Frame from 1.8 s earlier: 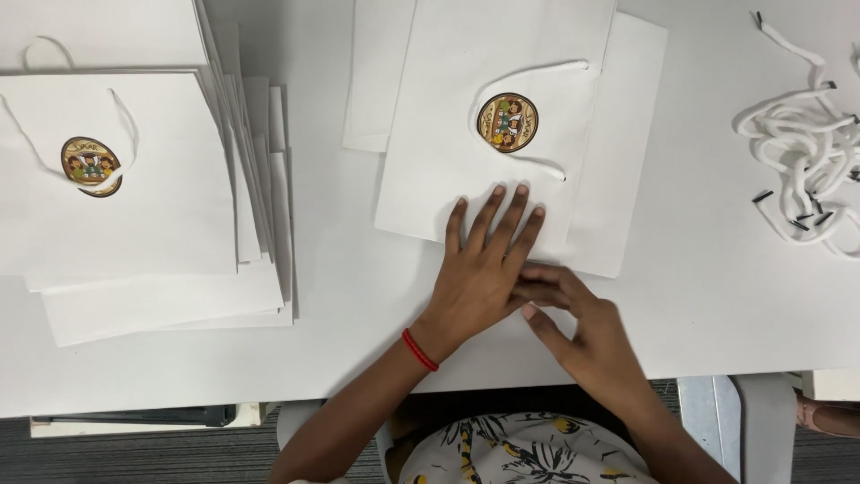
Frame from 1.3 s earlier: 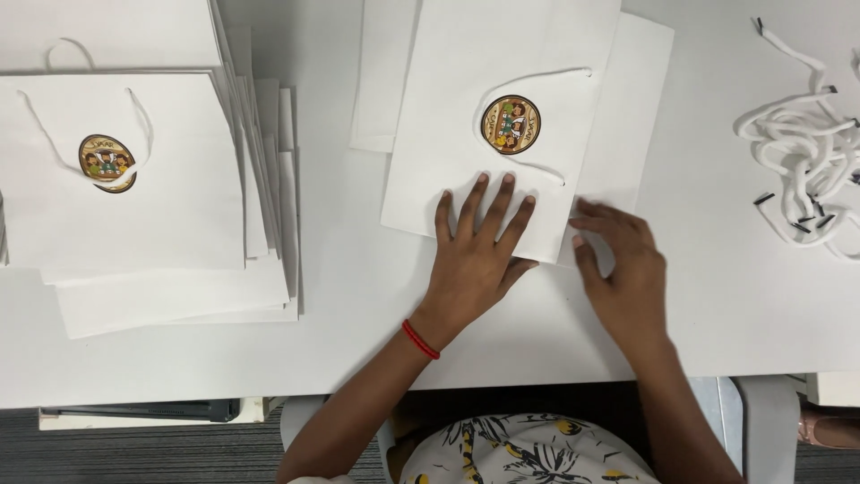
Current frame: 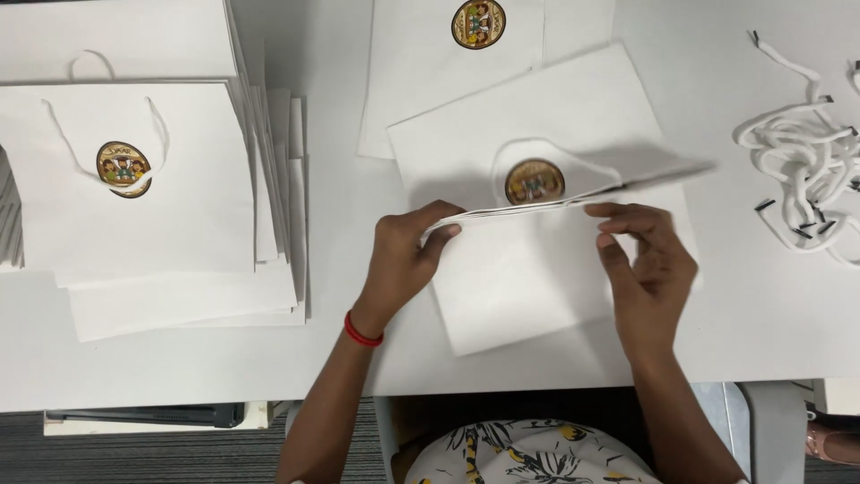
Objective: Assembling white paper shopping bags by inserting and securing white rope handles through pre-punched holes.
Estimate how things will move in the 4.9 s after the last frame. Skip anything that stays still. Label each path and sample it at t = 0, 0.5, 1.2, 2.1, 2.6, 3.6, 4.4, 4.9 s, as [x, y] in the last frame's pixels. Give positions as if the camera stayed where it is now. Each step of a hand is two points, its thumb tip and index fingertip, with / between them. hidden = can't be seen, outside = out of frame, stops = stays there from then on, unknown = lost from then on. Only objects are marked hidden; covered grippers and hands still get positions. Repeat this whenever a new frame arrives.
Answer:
white paper bag with round logo: [537, 208] [521, 263] [514, 270] [517, 263] [520, 263] [526, 262] [514, 261] [514, 261]
white rope handle with black tips: [812, 247] [812, 247] hidden [785, 246] [784, 249] hidden [672, 230] [669, 228]
left hand: [455, 224]/[460, 210] [442, 250]/[433, 221] [545, 280]/[566, 236] [555, 237]/[557, 209] [547, 235]/[563, 219] [566, 234]/[563, 221] stops
right hand: [601, 240]/[603, 234] [617, 213]/[623, 188] [769, 204]/[789, 183] [802, 220]/[795, 206] [827, 221]/[822, 219] unknown

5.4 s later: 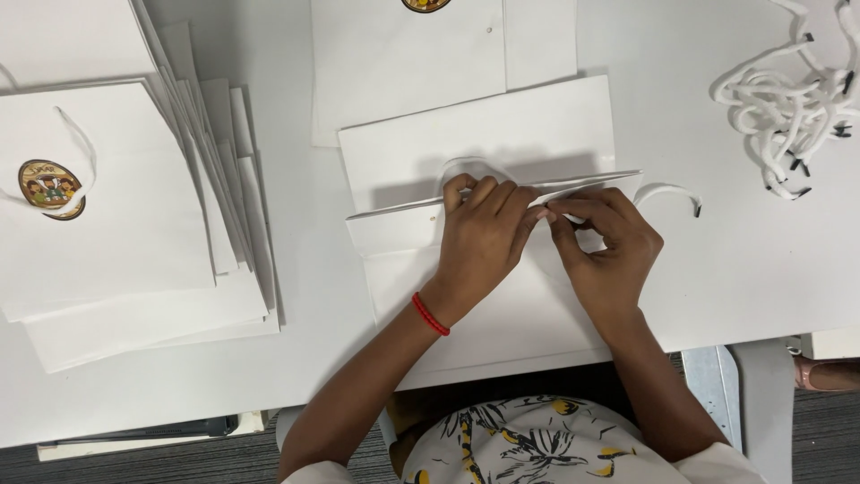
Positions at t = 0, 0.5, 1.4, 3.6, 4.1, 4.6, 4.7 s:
white paper bag with round logo: [489, 239] [488, 237] [488, 235] [488, 228] [486, 230] [507, 226] [511, 226]
white rope handle with black tips: [645, 192] [687, 193] [558, 214] [707, 235] [531, 200] [561, 189] [566, 187]
left hand: [544, 208]/[532, 199] [553, 209]/[529, 214] [556, 214]/[526, 222] [524, 197]/[521, 180] [517, 206]/[516, 183] [474, 222]/[467, 196] [470, 226]/[462, 199]
right hand: [554, 216]/[556, 201] [583, 189]/[579, 178] [570, 208]/[567, 206] [771, 271]/[773, 278] [536, 213]/[534, 202] [565, 202]/[563, 199] [570, 199]/[569, 199]

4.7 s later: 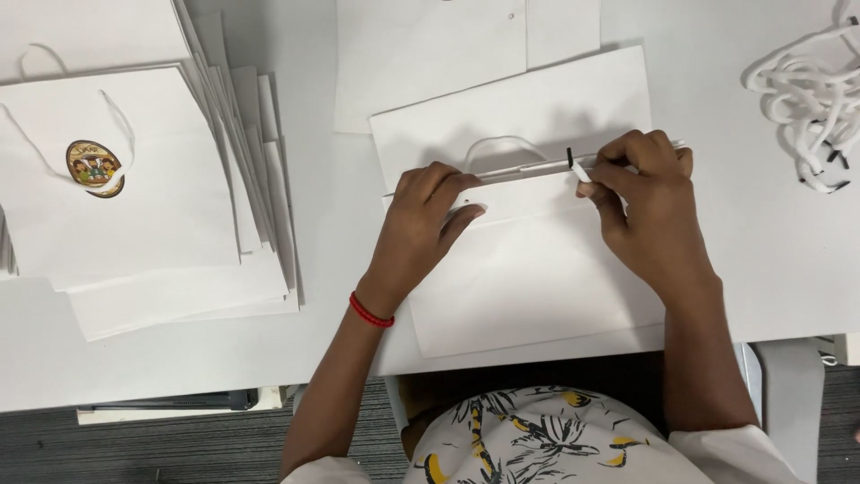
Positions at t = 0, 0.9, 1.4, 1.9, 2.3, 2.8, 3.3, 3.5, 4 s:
white rope handle with black tips: [582, 175] [505, 238] [574, 209] [574, 210] [574, 209] [575, 210] [575, 218] [575, 218] [512, 249]
left hand: [483, 211]/[476, 183] [465, 201]/[470, 187] [466, 200]/[471, 188] [465, 199]/[470, 188] [466, 200]/[469, 187] [463, 201]/[469, 189] [473, 210]/[471, 193] [476, 212]/[473, 195] [480, 213]/[471, 211]
right hand: [585, 187]/[585, 187] [497, 217]/[486, 199] [478, 221]/[478, 219] [473, 219]/[473, 217] [478, 215]/[476, 211] [481, 217]/[479, 208] [480, 219]/[481, 207] [480, 220]/[479, 205] [486, 229]/[489, 222]

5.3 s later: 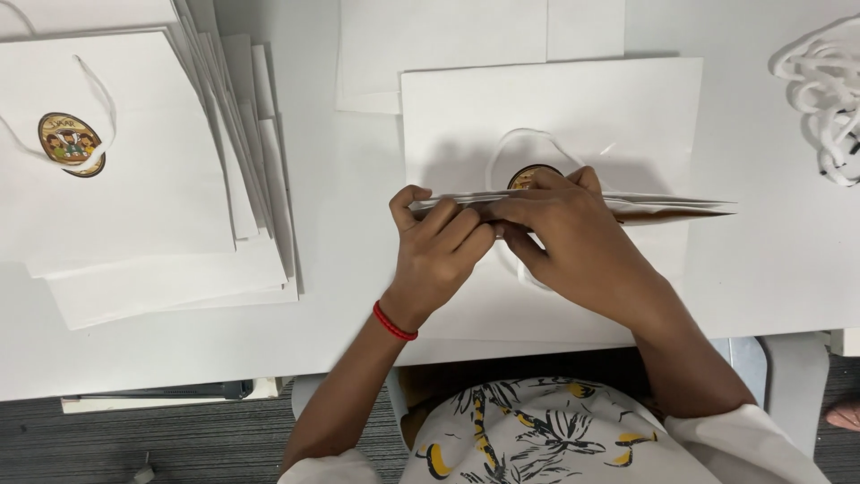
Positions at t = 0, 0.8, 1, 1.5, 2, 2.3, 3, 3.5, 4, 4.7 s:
white paper bag with round logo: [554, 208] [554, 208] [554, 209] [554, 211] [543, 193] [544, 191] [536, 189] [529, 190] [526, 182] [517, 161]
white rope handle with black tips: [531, 280] [542, 287] [540, 281] [536, 271] [579, 226] [501, 294] [535, 359] [585, 403] [632, 236] [545, 272]
left hand: [497, 220]/[481, 240] [488, 229]/[476, 247] [495, 230]/[475, 239] [485, 223]/[495, 202] [464, 208]/[470, 201] [467, 201]/[466, 183] [462, 191]/[447, 179] [451, 181]/[445, 171] [440, 190]/[448, 175] [440, 192]/[399, 187]
right hand: [503, 234]/[488, 219] [490, 228]/[483, 221] [489, 219]/[482, 208] [525, 231]/[527, 220] [476, 246]/[487, 242] [484, 330]/[489, 333] [549, 377]/[520, 348] [594, 460]/[579, 426] [677, 250]/[692, 227] [596, 212]/[597, 201]

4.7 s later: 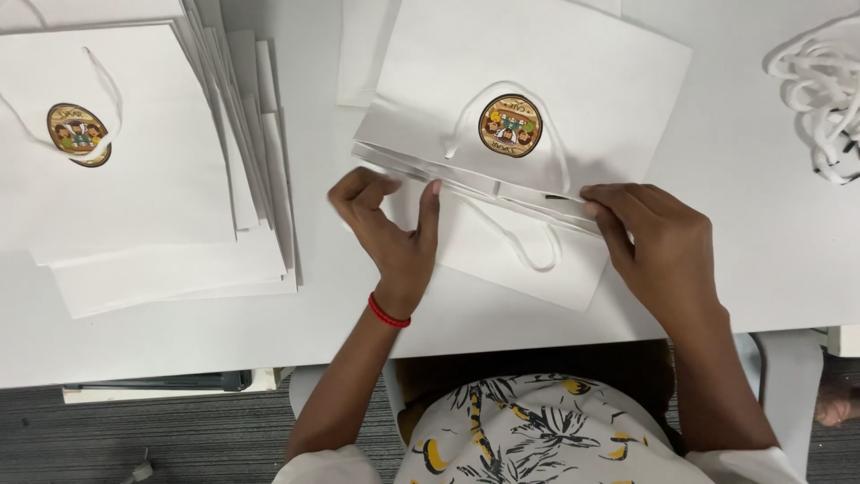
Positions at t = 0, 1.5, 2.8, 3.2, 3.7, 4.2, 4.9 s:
white paper bag with round logo: [513, 155] [570, 165] [525, 229] [527, 229] [406, 188] [54, 266] [71, 101]
white rope handle with black tips: [540, 263] [484, 118] [430, 117] [424, 98] [405, 1] hidden hidden
left hand: [437, 184]/[397, 179] [501, 178]/[504, 149] [444, 214]/[384, 170] [415, 219]/[343, 182] [347, 280]/[334, 261] [28, 345]/[41, 298] [65, 178]/outside
right hand: [591, 205]/[592, 194] [534, 309]/[522, 266] [627, 200]/[678, 158] [666, 184]/[670, 174] [571, 208]/[592, 158] [560, 222]/[575, 169] [565, 212]/[582, 166]

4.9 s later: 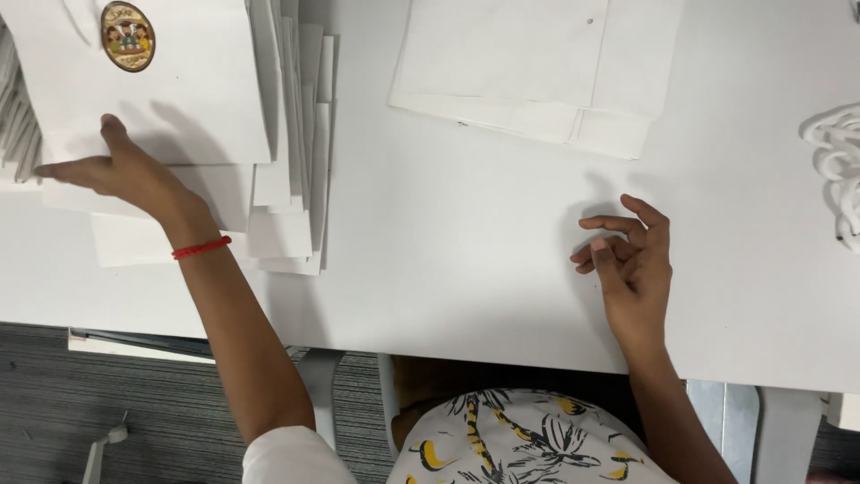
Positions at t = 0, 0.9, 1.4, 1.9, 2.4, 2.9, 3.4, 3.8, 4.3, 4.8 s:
white paper bag with round logo: [141, 60] [164, 51] stops
white paper bag with round logo: [531, 38] [542, 14] [527, 10] [530, 106] [562, 135] [577, 175] [589, 197] [575, 207] stops
left hand: [114, 132]/[35, 170] [517, 95]/[518, 42] [405, 12]/[407, 6] [511, 198]/[510, 175] [563, 262]/[577, 238] [474, 153]/[425, 83] [448, 227]/[443, 226] [466, 219]/[447, 198] [458, 208]/[428, 165] [458, 208]/[438, 166]
right hand: [601, 243]/[624, 201] [576, 246]/[596, 206] [581, 246]/[599, 207] [606, 269]/[599, 262] [601, 241]/[593, 244] [657, 236]/[662, 287] [689, 224]/[696, 241] [695, 210]/[714, 193] [844, 186]/[850, 171] [842, 150]/outside

